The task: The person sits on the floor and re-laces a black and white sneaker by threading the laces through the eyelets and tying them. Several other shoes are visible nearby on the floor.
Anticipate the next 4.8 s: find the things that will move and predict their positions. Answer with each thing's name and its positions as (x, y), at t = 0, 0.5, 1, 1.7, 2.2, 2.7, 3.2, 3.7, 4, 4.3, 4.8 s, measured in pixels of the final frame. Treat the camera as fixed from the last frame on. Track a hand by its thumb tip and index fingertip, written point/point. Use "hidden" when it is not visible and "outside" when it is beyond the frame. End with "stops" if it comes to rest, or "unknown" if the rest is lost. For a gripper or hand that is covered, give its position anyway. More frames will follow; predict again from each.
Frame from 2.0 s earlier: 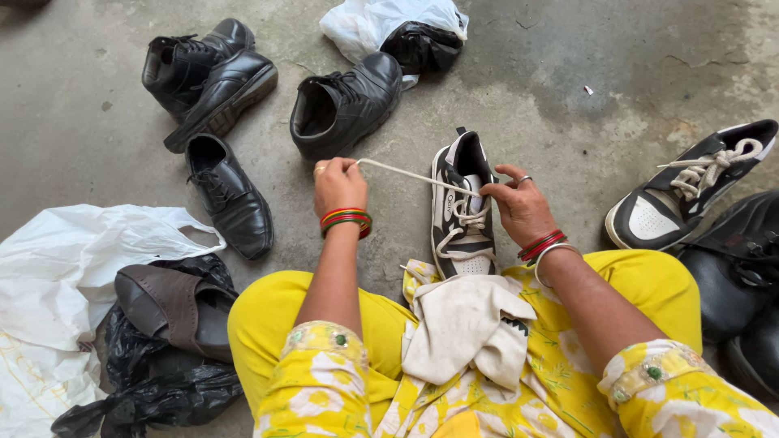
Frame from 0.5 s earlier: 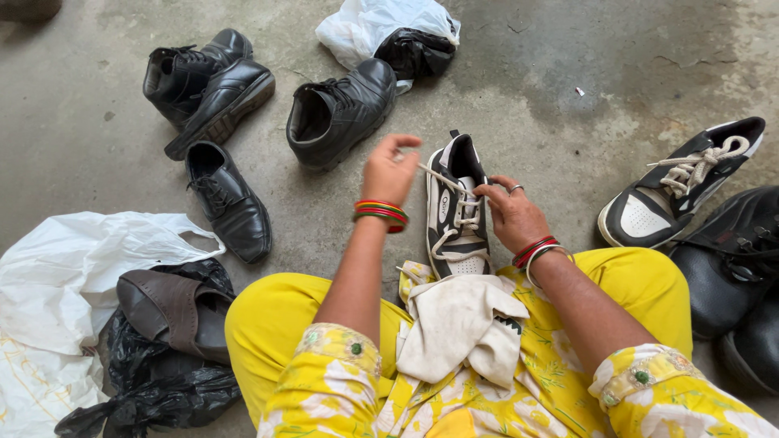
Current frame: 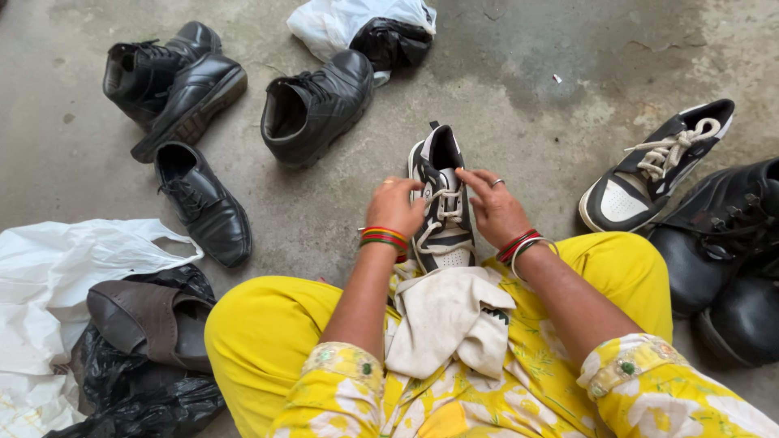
black and white sneaker: (441, 201) (438, 200) (435, 200) (440, 198) (438, 202) (437, 201) (437, 198) (436, 198) (438, 196) (439, 197) (411, 197)
off-white shoelace: (446, 201) (438, 209) (436, 207) (444, 204) (437, 200) (439, 205) (441, 206) (437, 204) (450, 202) (450, 208) (439, 226)
left hand: (420, 199)/(420, 187) (434, 229)/(423, 226) (423, 218)/(416, 220) (432, 210)/(424, 211) (417, 194)/(410, 187) (419, 221)/(417, 203) (424, 221)/(423, 203) (409, 204)/(406, 197) (443, 207)/(442, 187) (450, 195)/(442, 187) (433, 203)/(422, 222)
right hand: (475, 202)/(461, 174) (453, 221)/(454, 210) (446, 229)/(466, 216) (460, 215)/(472, 215) (467, 214)/(470, 210) (468, 213)/(466, 208) (467, 212)/(465, 206) (466, 205)/(464, 201) (467, 203)/(464, 196) (451, 231)/(463, 206) (454, 231)/(456, 219)

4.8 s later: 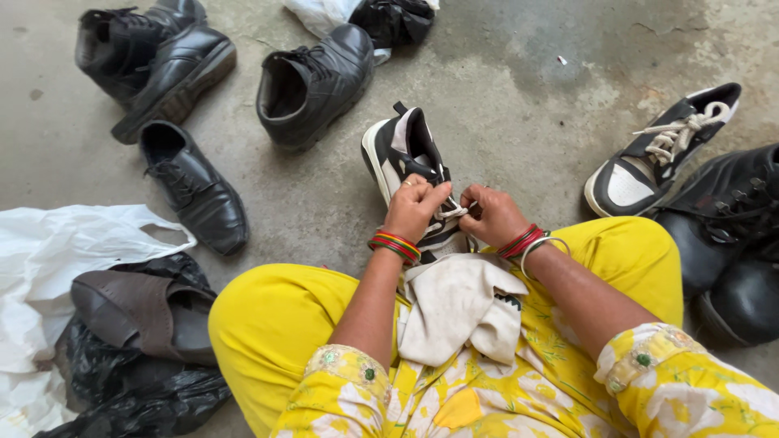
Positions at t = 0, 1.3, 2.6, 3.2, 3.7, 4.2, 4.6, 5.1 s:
off-white shoelace: (449, 213) (445, 196) (449, 205) (480, 214) (467, 216) (466, 215) (463, 217) (449, 170)
left hand: (445, 189)/(432, 209) (419, 179)/(435, 176) (425, 181)/(444, 177) (449, 208)/(444, 212) (437, 204)/(433, 207) (436, 200)/(431, 205) (415, 184)/(418, 208) (422, 132)/(427, 124)
right hand: (463, 218)/(466, 206) (466, 196)/(456, 192) (476, 190)/(465, 192) (532, 146)/(518, 151) (499, 163)/(486, 162) (496, 170)/(481, 173) (502, 173)/(499, 164) (480, 196)/(471, 178)

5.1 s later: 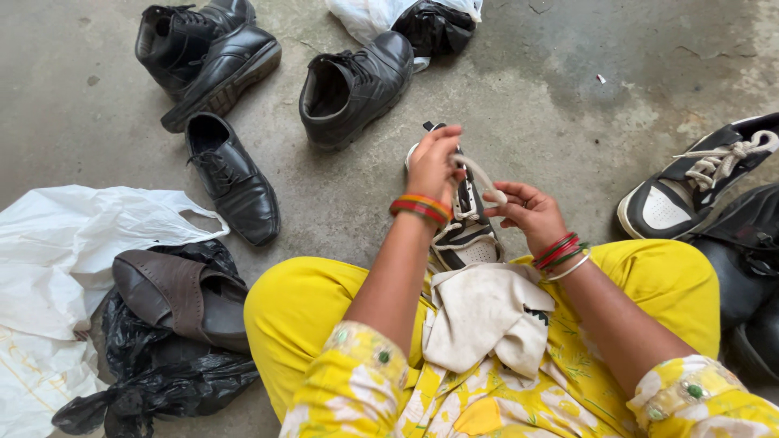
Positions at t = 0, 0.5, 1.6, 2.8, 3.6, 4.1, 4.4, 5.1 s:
black and white sneaker: (460, 201) (460, 201) (448, 192) (447, 189) (446, 190) (439, 190) stops
off-white shoelace: (475, 176) (465, 187) (460, 229) (462, 230) (456, 217) (458, 219) (460, 216) (466, 219)
left hand: (451, 139)/(456, 131) (432, 162)/(435, 167) (432, 198)/(434, 195) (441, 206)/(432, 199) (445, 203)/(441, 178) (441, 217)/(455, 180) (436, 216)/(453, 183) (454, 190)/(447, 204)
right hand: (504, 204)/(495, 186) (513, 192)/(509, 188) (489, 209)/(480, 214) (488, 205)/(486, 204) (465, 211)/(472, 217) (475, 216)/(471, 203) (473, 210)/(473, 213) (482, 237)/(468, 234)

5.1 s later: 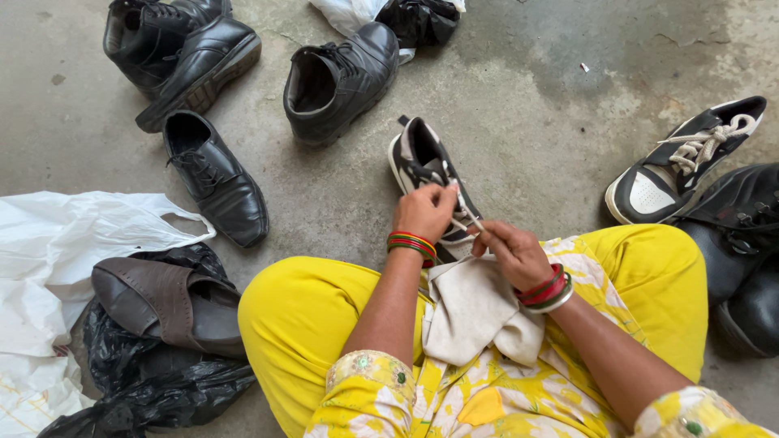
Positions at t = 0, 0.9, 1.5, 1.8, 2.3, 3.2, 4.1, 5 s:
off-white shoelace: (466, 215) (474, 231) (532, 227) (541, 218) (529, 198) (480, 234) (460, 215) (474, 213)
left hand: (453, 186)/(446, 200) (446, 179)/(455, 167) (431, 189)/(440, 186) (470, 224)/(472, 217) (452, 202)/(452, 195) (445, 190)/(454, 182) (454, 196)/(454, 182) (471, 195)/(467, 188)
right hand: (483, 233)/(469, 230) (490, 234)/(482, 239) (564, 202)/(551, 191) (608, 179)/(604, 167) (635, 158)/(622, 156) (512, 198)/(500, 203) (460, 204)/(472, 195) (484, 198)/(478, 196)

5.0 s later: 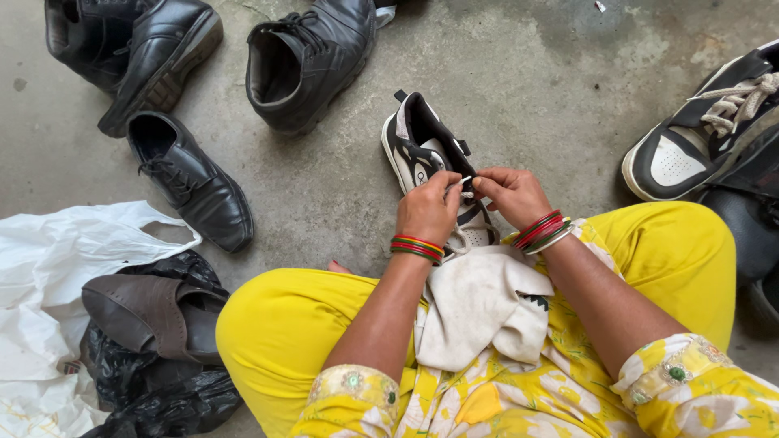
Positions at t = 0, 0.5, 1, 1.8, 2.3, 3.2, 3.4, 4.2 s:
black and white sneaker: (441, 172) (438, 170) (458, 171) (452, 171) (458, 171) (481, 171) (483, 170) (452, 169)
off-white shoelace: (467, 201) (468, 197) (462, 188) (481, 190) (542, 179) (509, 239) (495, 219) (491, 210)
left hand: (460, 184)/(456, 176) (462, 183)/(456, 171) (442, 179)/(435, 171) (462, 204)/(456, 170) (476, 165)/(484, 176) (449, 182)/(432, 165) (463, 189)/(442, 174) (450, 201)/(420, 168)
right hand: (479, 183)/(473, 179) (479, 177)/(471, 170) (510, 160)/(503, 159) (570, 173)/(563, 173) (710, 115)/(698, 119) (543, 152)/(548, 138) (519, 167)/(519, 156) (501, 157)/(499, 152)

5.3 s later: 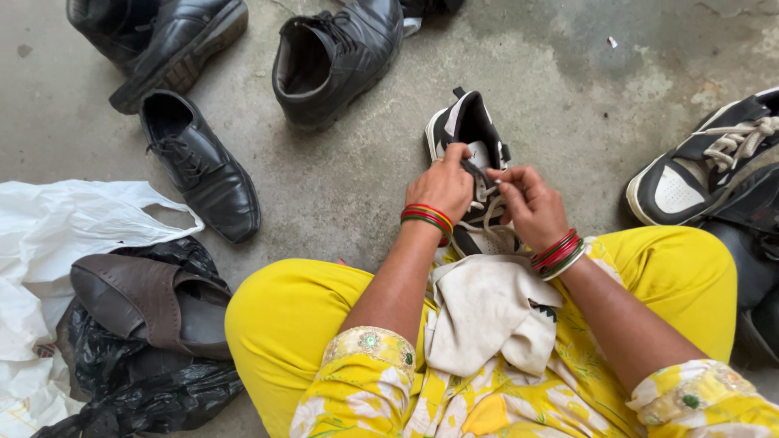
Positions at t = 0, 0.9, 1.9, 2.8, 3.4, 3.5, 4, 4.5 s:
left hand: (461, 170)/(462, 151) (462, 173)/(448, 154) (459, 175)/(448, 150) (462, 167)/(462, 170) (451, 169)/(452, 167) (454, 168)/(441, 167) (455, 174)/(448, 171) (485, 192)/(466, 194)
right hand: (504, 187)/(498, 181) (495, 163)/(491, 150) (472, 174)/(474, 168) (477, 162)/(474, 158) (477, 165)/(473, 162) (477, 166)/(473, 160) (477, 167)/(472, 161) (481, 172)/(477, 167)

